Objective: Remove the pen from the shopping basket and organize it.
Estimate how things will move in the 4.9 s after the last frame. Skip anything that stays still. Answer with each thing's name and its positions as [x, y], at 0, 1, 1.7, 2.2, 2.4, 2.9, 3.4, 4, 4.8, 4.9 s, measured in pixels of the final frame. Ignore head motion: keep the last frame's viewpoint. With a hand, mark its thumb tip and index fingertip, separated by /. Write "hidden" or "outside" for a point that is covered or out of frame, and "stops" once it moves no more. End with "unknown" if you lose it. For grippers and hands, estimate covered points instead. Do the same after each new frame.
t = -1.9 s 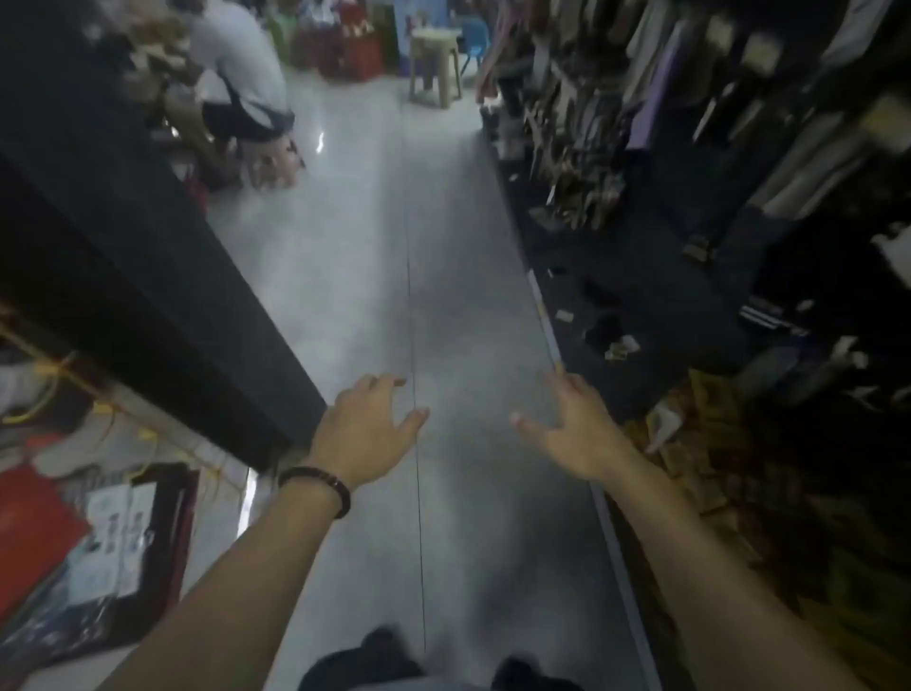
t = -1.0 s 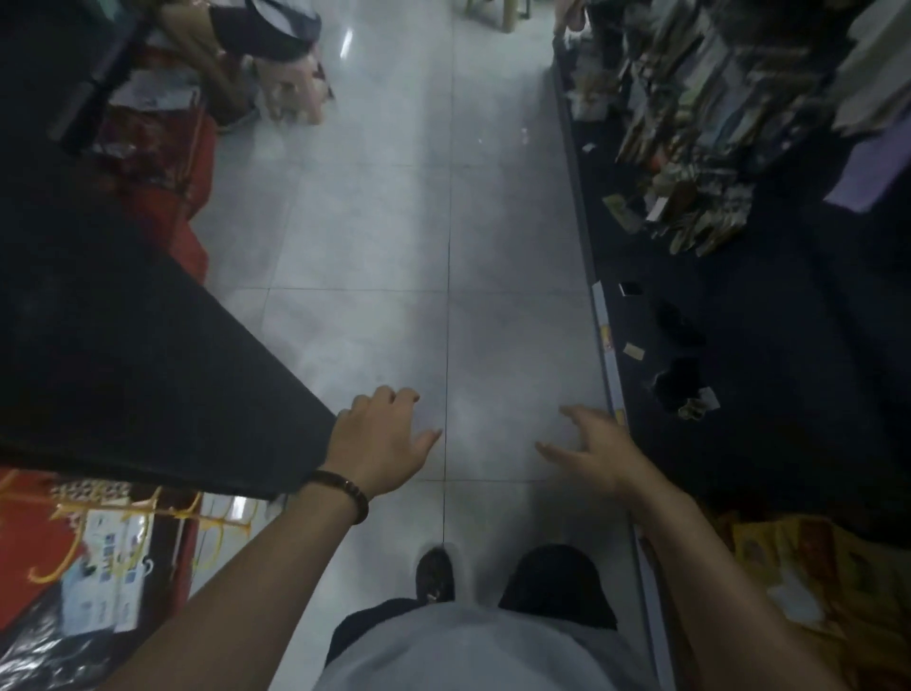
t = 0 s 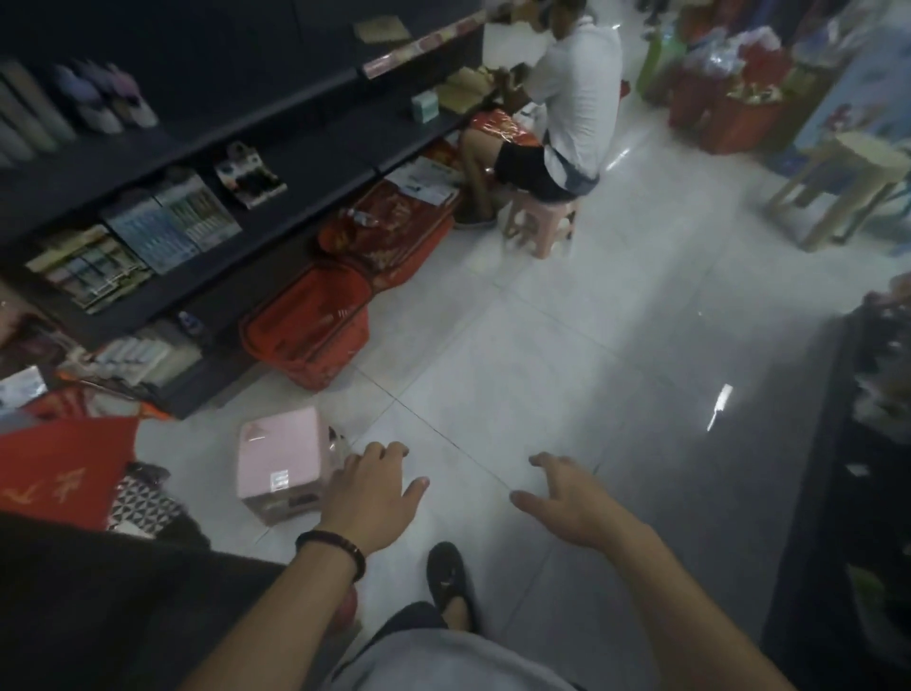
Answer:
red shopping basket: [309, 325] [309, 325] [309, 325] [309, 325] [309, 325] [309, 325] [309, 325] [309, 321] [340, 335] [339, 337]
left hand: [424, 473]/[406, 447] [283, 243]/[266, 247] [236, 198]/[224, 201] [237, 196]/[228, 205] [228, 202]/[223, 212] [230, 271]/[234, 267] [283, 314]/[290, 310] [275, 315]/[277, 300] [319, 335]/[328, 320] [330, 343]/[339, 335]
right hand: [513, 492]/[534, 458] [353, 226]/[358, 222] [290, 190]/[296, 191] [289, 191]/[295, 196] [283, 200]/[289, 205] [274, 266]/[286, 275] [289, 334]/[288, 324] [315, 340]/[305, 336] [354, 315]/[351, 314] [353, 312]/[355, 310]

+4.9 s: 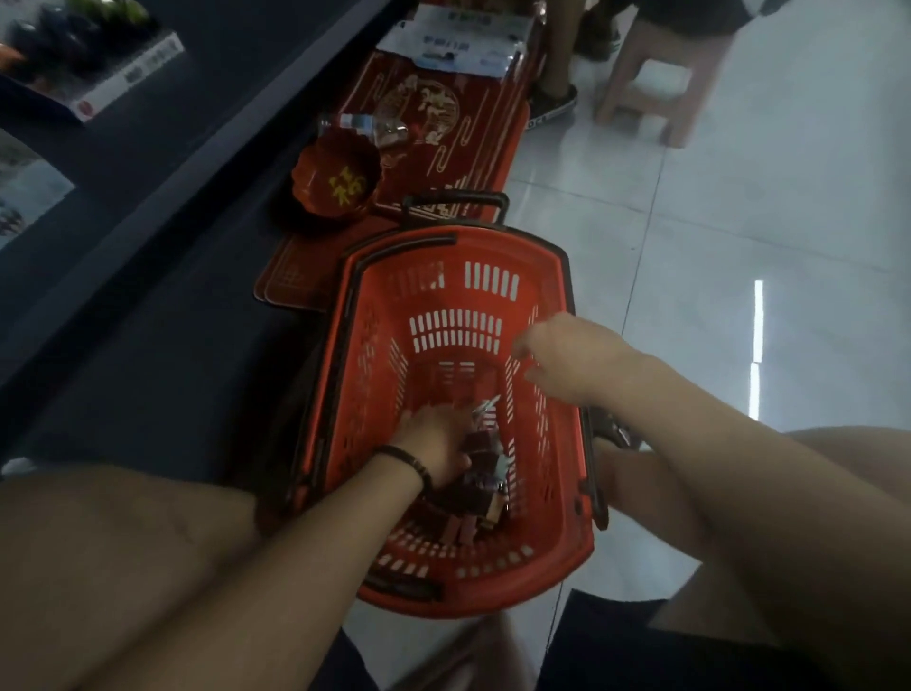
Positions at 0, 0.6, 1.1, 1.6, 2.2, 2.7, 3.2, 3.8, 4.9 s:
small dark case with teal cap: hidden hidden hidden [460, 387] [411, 337] [412, 335] [410, 350] [415, 351] [411, 386]
left hand: [465, 458]/[471, 421] [473, 441]/[488, 401] [472, 431]/[476, 397] [410, 400]/[446, 354] [382, 347]/[387, 279] [378, 366]/[381, 340] [381, 368]/[383, 340] [384, 369]/[386, 339] [394, 503]/[411, 495]
right hand: [526, 362]/[515, 349] [533, 347]/[528, 347] [519, 351]/[524, 348] [463, 378]/[464, 378] [451, 341]/[448, 357] [425, 360]/[428, 368] [424, 391]/[423, 393] [439, 375]/[434, 372] [450, 547]/[450, 515]

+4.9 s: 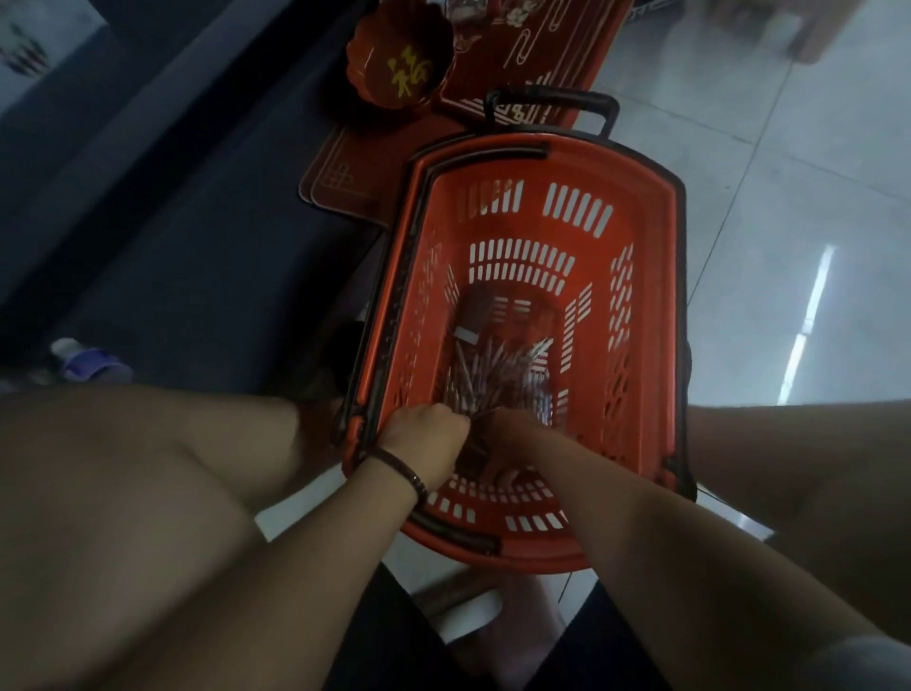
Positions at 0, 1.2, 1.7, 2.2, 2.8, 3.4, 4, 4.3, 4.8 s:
small glossy dark case with pink cap: hidden [486, 339] [486, 336] [479, 315] [488, 319] stops
small dark case with orange cap: [514, 439] [514, 439] [514, 439] [514, 439] [514, 439] hidden hidden hidden [497, 373]
left hand: [444, 437]/[460, 431] [488, 380]/[497, 361] [475, 366]/[476, 355] [483, 407]/[476, 411] [478, 432]/[471, 434] [465, 447]/[459, 454] [472, 436]/[461, 448] [488, 410]/[474, 429] [479, 367]/[483, 351]
right hand: [488, 484]/[489, 453] [513, 378]/[498, 369] [495, 348]/[489, 336] [493, 308]/[492, 300] [491, 319]/[515, 309] [515, 444]/[512, 427] [513, 463]/[514, 449] [495, 460]/[510, 449] [500, 394]/[501, 383]

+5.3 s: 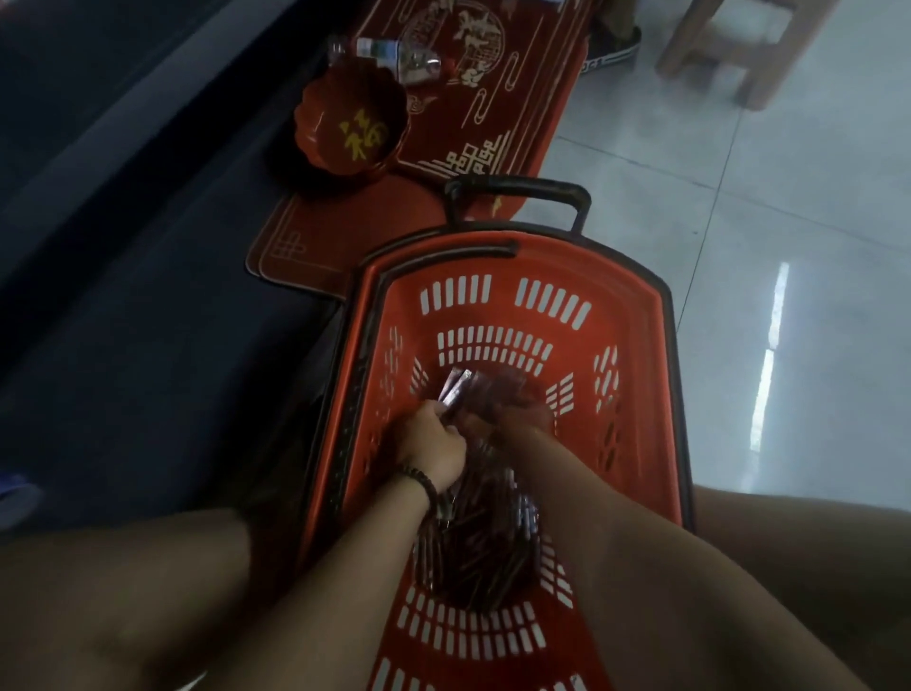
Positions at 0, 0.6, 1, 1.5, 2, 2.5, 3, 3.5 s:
red shopping basket: [495, 470] [495, 470] [495, 470] [495, 470] [495, 470] [495, 470] [472, 476] [473, 477]
small dark case with orange cap: [481, 406] [482, 384] [474, 384] [448, 388] [442, 402] stops
left hand: [450, 425]/[450, 407] [458, 381]/[455, 378] [466, 394]/[458, 383] [452, 412]/[446, 395] [439, 450]/[442, 430] [450, 512]/[438, 507] [463, 474]/[439, 454] [462, 454]/[438, 445]
right hand: [482, 399]/[494, 396] [493, 387]/[504, 385] [473, 390]/[476, 384] [462, 394]/[461, 390] [472, 382]/[469, 385] [535, 405]/[540, 410] [562, 405]/[546, 412] [566, 396]/[562, 408]

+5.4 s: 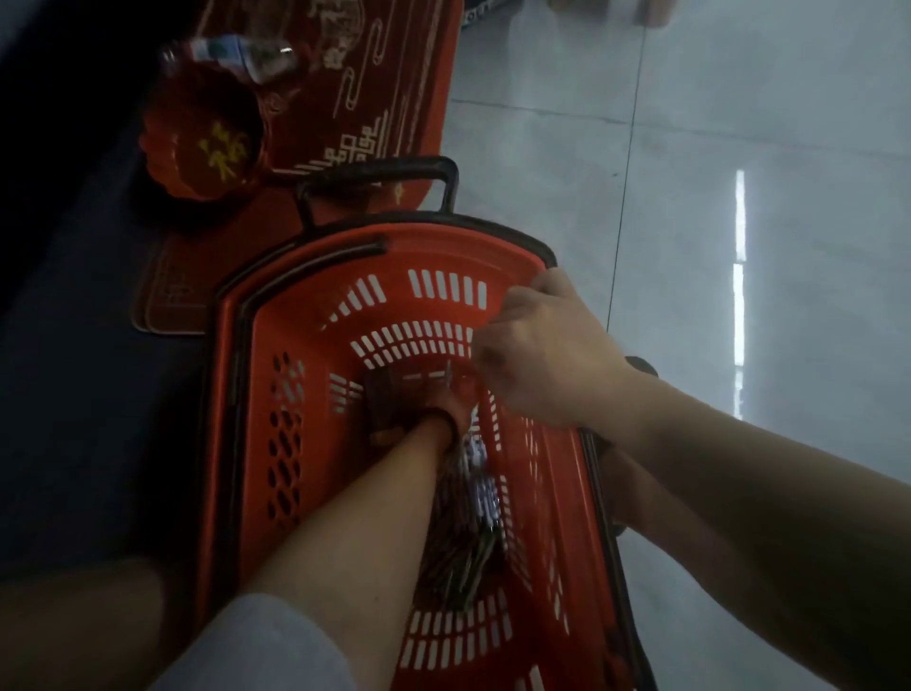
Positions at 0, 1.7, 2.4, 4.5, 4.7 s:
red shopping basket: [413, 477] [398, 496] [383, 559] [391, 483] [390, 456]
bunch of pastel blue and purple pens: hidden [464, 484] [407, 580] hidden [439, 380]
left hand: [467, 380]/[438, 358] [482, 501]/[478, 472] [453, 553]/[466, 525] unknown
right hand: [481, 352]/[500, 366] [479, 345]/[495, 360] [406, 475]/[437, 482] [481, 353]/[490, 364] [479, 353]/[491, 369]

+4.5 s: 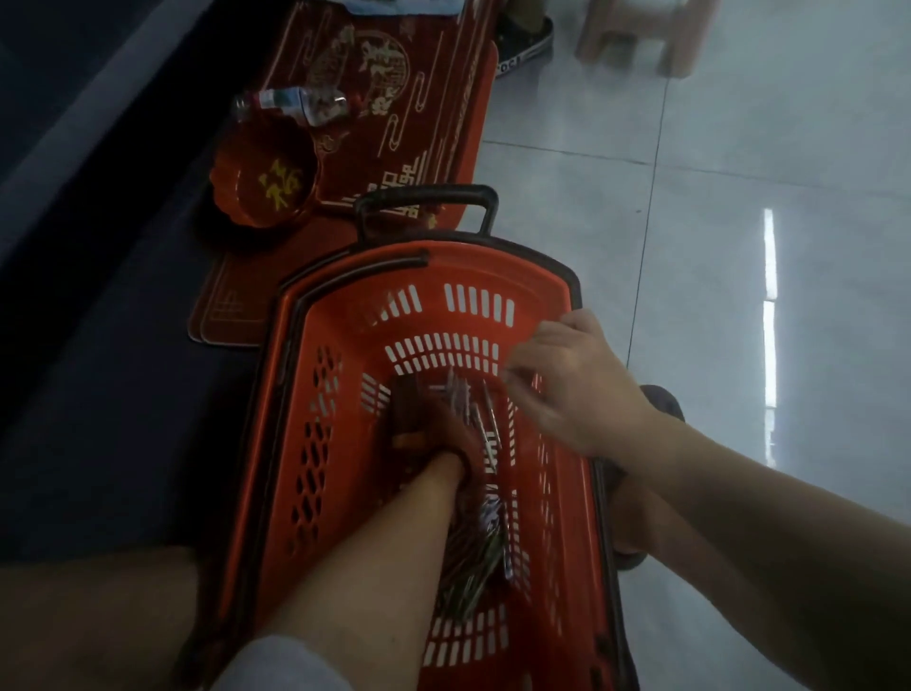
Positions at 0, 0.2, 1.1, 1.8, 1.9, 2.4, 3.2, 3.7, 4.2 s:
red shopping basket: [420, 484] [420, 459] [413, 464] [417, 495] [416, 492] [415, 483] [410, 519] [407, 550] [407, 550]
bunch of pastel blue and purple pens: hidden [463, 397] [468, 403] [458, 422] stops
bunch of green and blue pens: hidden hidden hidden hidden hidden [432, 475] [394, 447] [324, 480] [282, 471]
pink pen: hidden hidden hidden hidden hidden hidden [413, 582] [403, 569] [356, 485]
right hand: [507, 367]/[515, 379] [506, 368]/[516, 383] [502, 368]/[512, 385] [499, 365]/[512, 382] [498, 364]/[511, 381] [497, 365]/[511, 379] [496, 376]/[520, 396] [410, 506]/[424, 528] [399, 541]/[393, 573]

